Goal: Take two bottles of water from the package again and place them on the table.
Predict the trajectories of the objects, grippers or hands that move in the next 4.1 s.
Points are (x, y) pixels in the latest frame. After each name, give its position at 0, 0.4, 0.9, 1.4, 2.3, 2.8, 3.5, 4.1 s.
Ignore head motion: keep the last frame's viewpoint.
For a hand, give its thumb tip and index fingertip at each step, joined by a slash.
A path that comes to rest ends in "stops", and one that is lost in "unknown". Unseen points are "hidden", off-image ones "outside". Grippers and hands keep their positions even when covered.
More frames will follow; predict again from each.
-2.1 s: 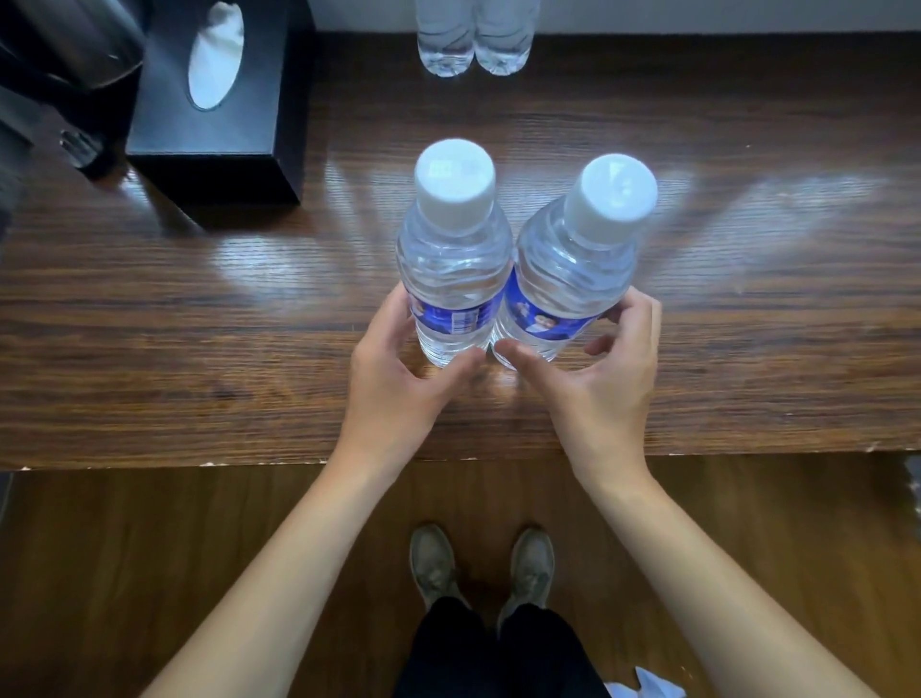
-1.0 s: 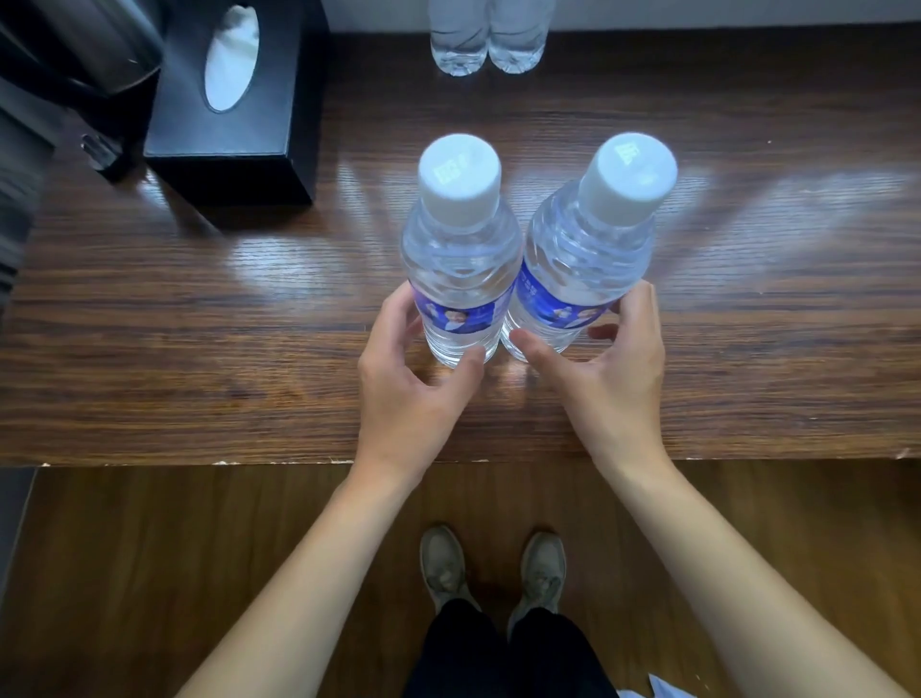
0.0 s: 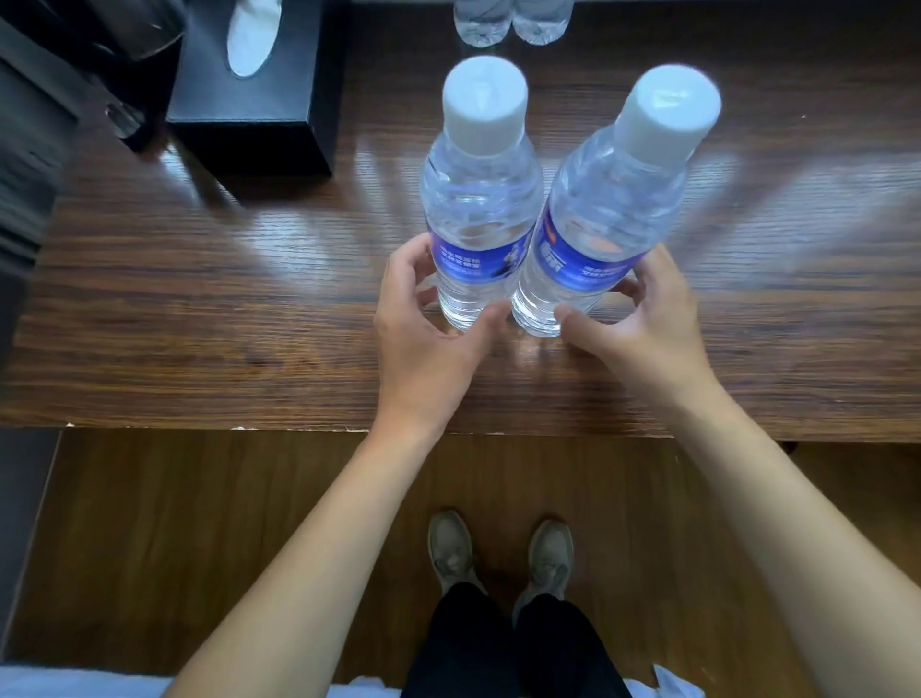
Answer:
water bottle with blue label and white cap: (481, 216) (481, 213) (478, 214) (479, 211) (478, 219) (477, 209) (478, 118) (487, 12)
water bottle with blue label and white cap: (603, 216) (603, 216) (599, 209) (601, 207) (600, 209) (599, 200) (586, 94) outside
left hand: (511, 298)/(447, 246) (495, 300)/(449, 252) (493, 308)/(448, 251) (517, 297)/(446, 248) (517, 307)/(441, 256) (514, 304)/(459, 260) (526, 211)/(463, 173) (522, 108)/(467, 73)
right hand: (556, 306)/(574, 249) (514, 305)/(592, 246) (540, 306)/(588, 230) (539, 302)/(584, 247) (527, 310)/(592, 257) (518, 303)/(577, 265) (516, 213)/(564, 180) (519, 113)/(564, 83)

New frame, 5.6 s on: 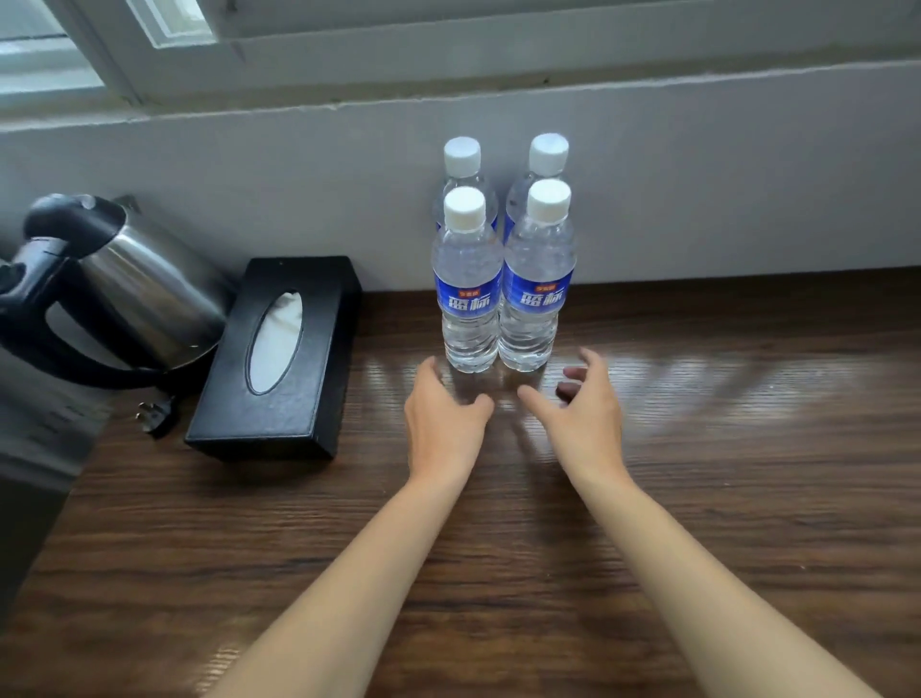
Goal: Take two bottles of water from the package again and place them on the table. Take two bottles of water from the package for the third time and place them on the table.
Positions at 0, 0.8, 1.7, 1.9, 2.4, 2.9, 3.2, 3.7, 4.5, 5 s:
left hand: (486, 395)/(435, 357) outside unknown
right hand: (519, 387)/(577, 348) outside unknown

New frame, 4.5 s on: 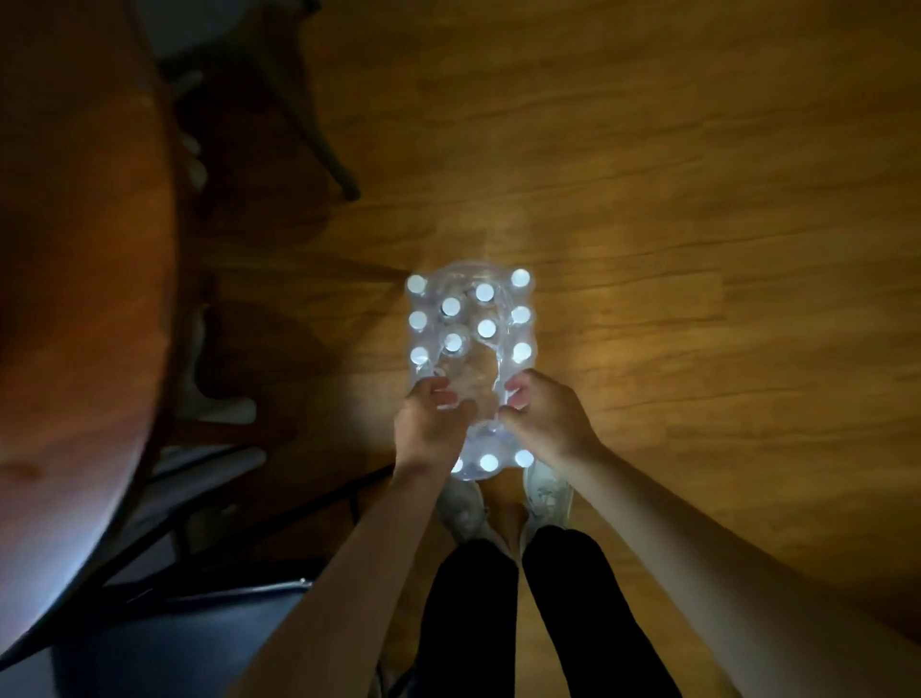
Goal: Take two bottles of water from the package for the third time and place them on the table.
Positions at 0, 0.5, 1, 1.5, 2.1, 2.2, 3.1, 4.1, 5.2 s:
water bottle with blue label and white cap: (455, 348) (455, 348) (462, 348) (461, 381) (440, 497) (426, 584) hidden hidden hidden
water bottle with blue label and white cap: (486, 335) (484, 333) (482, 331) (490, 357) (594, 464) (647, 543) hidden hidden hidden
left hand: (472, 401)/(450, 382) (464, 350)/(448, 319) (457, 355)/(458, 340) (464, 390)/(461, 373) (440, 535)/(429, 484) (433, 634)/(415, 566) unknown
right hand: (502, 410)/(506, 395) (471, 350)/(482, 319) (482, 331)/(482, 307) (483, 362)/(488, 344) (591, 500)/(591, 463) (631, 597)/(638, 546) unknown

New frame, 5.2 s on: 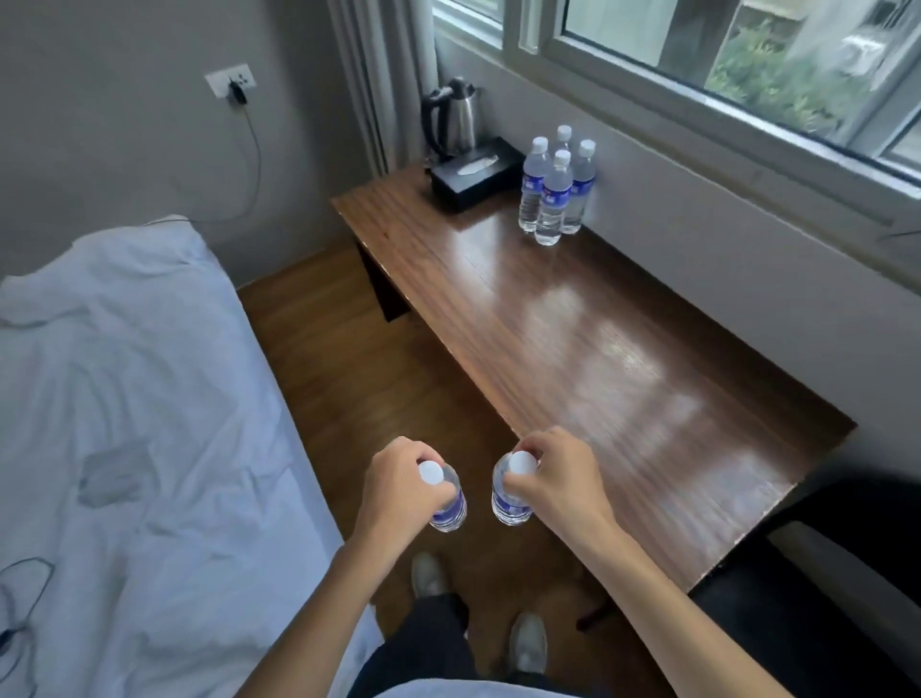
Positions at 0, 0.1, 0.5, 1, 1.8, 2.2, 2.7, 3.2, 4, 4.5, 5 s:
water bottle with blue label and white cap: (445, 498) (424, 480) (359, 393) (340, 315) (385, 212) (400, 198) (416, 198) (429, 203) (433, 230) (435, 238) (438, 237)
water bottle with blue label and white cap: (514, 489) (489, 471) (401, 385) (375, 307) (403, 216) (413, 208) (428, 212) (439, 214) (447, 240) (451, 251) (455, 255)
left hand: (456, 481)/(440, 458) (434, 465)/(419, 443) (368, 385)/(356, 368) (349, 311)/(339, 297) (392, 210)/(391, 199) (405, 202)/(408, 191) (417, 201)/(422, 194) (430, 208)/(436, 200) (423, 244)/(438, 221) (427, 250)/(437, 233) (434, 251)/(434, 234)
right hand: (505, 475)/(510, 459) (478, 455)/(485, 439) (396, 373)/(407, 359) (370, 300)/(379, 291) (403, 214)/(407, 209) (414, 206)/(425, 203) (431, 209)/(441, 208) (440, 211)/(449, 211) (428, 243)/(464, 245) (431, 254)/(463, 250) (437, 257)/(460, 256)

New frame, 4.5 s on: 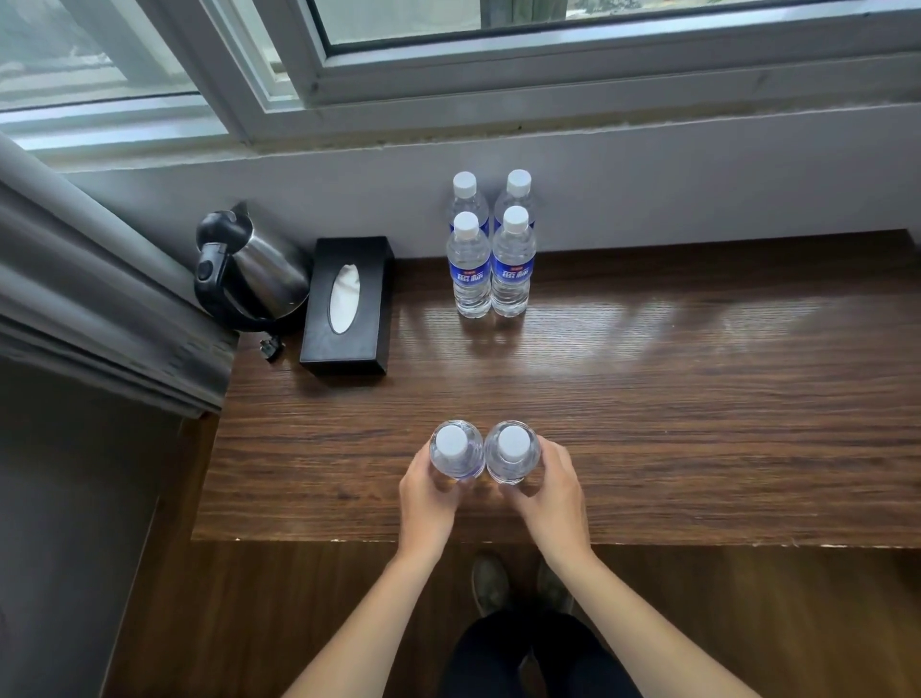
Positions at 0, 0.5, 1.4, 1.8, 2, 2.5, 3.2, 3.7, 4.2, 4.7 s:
left hand: (473, 478)/(450, 443) (480, 470)/(448, 448) (485, 469)/(457, 445) (490, 473)/(458, 445) (480, 479)/(458, 448) (488, 475)/(448, 451) (483, 481)/(443, 454) (484, 488)/(454, 456) (497, 478)/(446, 459) (494, 482)/(453, 459)

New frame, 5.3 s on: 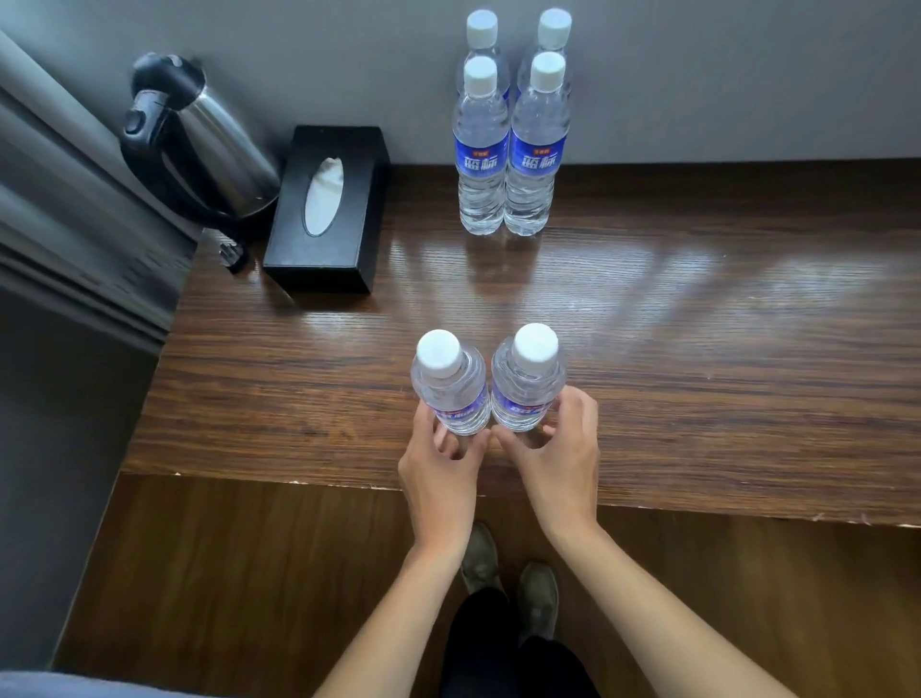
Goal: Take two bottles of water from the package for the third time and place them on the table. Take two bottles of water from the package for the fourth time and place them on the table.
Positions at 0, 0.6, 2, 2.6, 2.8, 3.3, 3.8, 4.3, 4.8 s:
water bottle with blue label and white cap: (452, 384) (458, 353) (472, 235) (474, 206) (473, 207) (469, 214) stops
water bottle with blue label and white cap: (525, 380) (531, 351) (535, 227) (537, 202) (537, 200) (530, 206) stops
left hand: (489, 431)/(444, 392) (486, 395)/(453, 366) (496, 280)/(472, 249) (498, 252)/(477, 216) (498, 252)/(476, 219) (486, 282)/(442, 253) (548, 400)/(516, 363) (796, 590)/(733, 508) outside
right hand: (496, 429)/(542, 387) (499, 395)/(538, 365) (506, 281)/(533, 251) (508, 254)/(538, 225) (508, 254)/(539, 226) (515, 281)/(547, 269) (620, 427)/(632, 418) (908, 634)/(912, 613) outside

